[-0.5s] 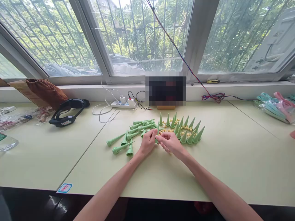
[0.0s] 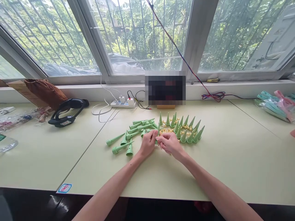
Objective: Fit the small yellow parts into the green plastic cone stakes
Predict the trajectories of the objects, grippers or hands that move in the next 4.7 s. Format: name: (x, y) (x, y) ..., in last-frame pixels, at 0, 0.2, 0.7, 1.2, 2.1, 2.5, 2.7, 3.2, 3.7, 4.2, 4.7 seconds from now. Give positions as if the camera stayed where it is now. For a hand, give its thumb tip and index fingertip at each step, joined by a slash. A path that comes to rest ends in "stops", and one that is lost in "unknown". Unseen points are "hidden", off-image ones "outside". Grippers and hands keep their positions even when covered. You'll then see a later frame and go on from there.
green plastic cone stake: (158, 136) (158, 136) (156, 138) (155, 138) (153, 139) (153, 141) stops
left hand: (157, 131)/(156, 140) (157, 131)/(156, 140) (158, 131)/(158, 137) (159, 133)/(157, 135) (154, 138)/(155, 133) (154, 134)/(155, 134) (155, 133)/(155, 135) (155, 134)/(156, 135) (156, 133)/(157, 135) (157, 129)/(156, 131) (157, 129)/(154, 133)
right hand: (157, 137)/(160, 144) (156, 137)/(160, 144) (157, 135)/(160, 143) (164, 131)/(163, 134) (166, 131)/(163, 129) (170, 131)/(167, 132) (169, 131)/(166, 132) (169, 129)/(165, 131) (167, 128)/(165, 130) (159, 134)/(159, 136) (158, 135)/(156, 135)

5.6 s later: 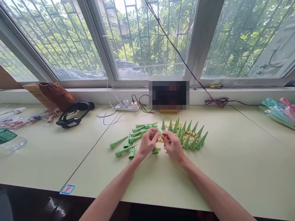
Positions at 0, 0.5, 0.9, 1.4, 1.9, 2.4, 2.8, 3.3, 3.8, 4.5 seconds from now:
green plastic cone stake: (155, 147) (155, 148) (155, 148) (157, 143) (155, 140) (154, 138) (153, 139) (153, 140) (156, 137) (156, 134)
small yellow plastic part: (161, 136) (165, 134) (165, 133) (165, 133) (163, 134) (161, 136) (158, 138) (156, 140) (160, 137) (160, 137)
left hand: (160, 133)/(159, 134) (160, 135)/(153, 143) (161, 139)/(156, 147) (161, 136)/(160, 140) (157, 132)/(156, 133) (156, 131)/(153, 126) (155, 129)/(153, 129) (155, 130)/(153, 130) (159, 132)/(159, 133) (160, 133)/(160, 135)
right hand: (163, 136)/(161, 137) (167, 134)/(164, 133) (167, 134)/(164, 133) (167, 134)/(164, 134) (165, 135)/(162, 136) (162, 137)/(160, 137) (160, 139)/(158, 139) (158, 142)/(157, 142) (161, 137)/(160, 138) (161, 136)/(162, 144)

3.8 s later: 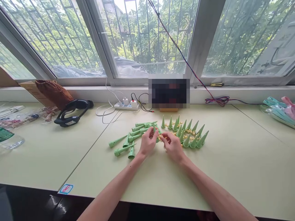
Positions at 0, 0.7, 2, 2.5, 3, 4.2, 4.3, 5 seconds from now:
right hand: (161, 136)/(160, 137) (161, 135)/(162, 143) (159, 139)/(159, 140) (159, 139)/(159, 140) (159, 139)/(159, 140) (160, 139)/(160, 144) (159, 140)/(158, 140) (161, 139)/(163, 145)

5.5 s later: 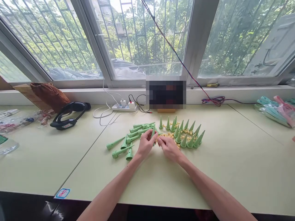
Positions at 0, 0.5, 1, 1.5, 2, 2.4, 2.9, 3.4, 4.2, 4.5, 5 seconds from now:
green plastic cone stake: (153, 134) (155, 133) (163, 115) (167, 114) (167, 115) (168, 115) (168, 118) stops
small yellow plastic part: (157, 138) (159, 136) (168, 115) (172, 116) stops
left hand: (159, 134)/(158, 135) (157, 134)/(153, 139) (167, 116)/(165, 118) (172, 115)/(168, 118) (171, 116)/(167, 121) (172, 117)/(168, 120) (151, 134)/(153, 133) (151, 138)/(151, 138) (156, 133)/(155, 135) (157, 132)/(155, 136) (158, 132)/(157, 138)
right hand: (158, 138)/(161, 147) (160, 134)/(163, 142) (154, 142)/(161, 149) (153, 145)/(159, 150) (153, 145)/(158, 151) (153, 144)/(159, 151) (155, 143)/(162, 149) (163, 137)/(161, 137) (162, 141)/(161, 142) (162, 141)/(161, 143) (162, 138)/(160, 141)

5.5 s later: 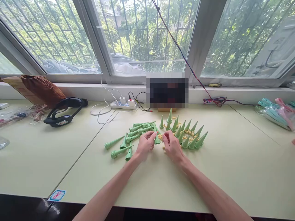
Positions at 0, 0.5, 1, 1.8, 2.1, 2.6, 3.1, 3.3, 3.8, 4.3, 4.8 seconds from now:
right hand: (164, 136)/(164, 138) (164, 135)/(164, 138) (164, 136)/(163, 138) (161, 137)/(161, 139) (161, 137)/(162, 140) (161, 138)/(162, 142) (161, 137)/(161, 142) (161, 137)/(159, 139) (162, 136)/(161, 140) (159, 139)/(158, 136) (161, 137)/(162, 144)

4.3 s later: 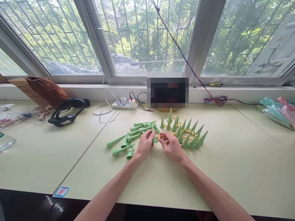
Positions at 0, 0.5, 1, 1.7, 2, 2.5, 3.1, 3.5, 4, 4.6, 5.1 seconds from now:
right hand: (159, 139)/(158, 136) (162, 136)/(163, 143) (161, 137)/(159, 135) (161, 138)/(158, 140) (161, 138)/(161, 143) (161, 137)/(165, 145) (162, 137)/(161, 138) (162, 136)/(161, 139) (160, 139)/(158, 135) (160, 137)/(160, 142) (161, 137)/(160, 141)

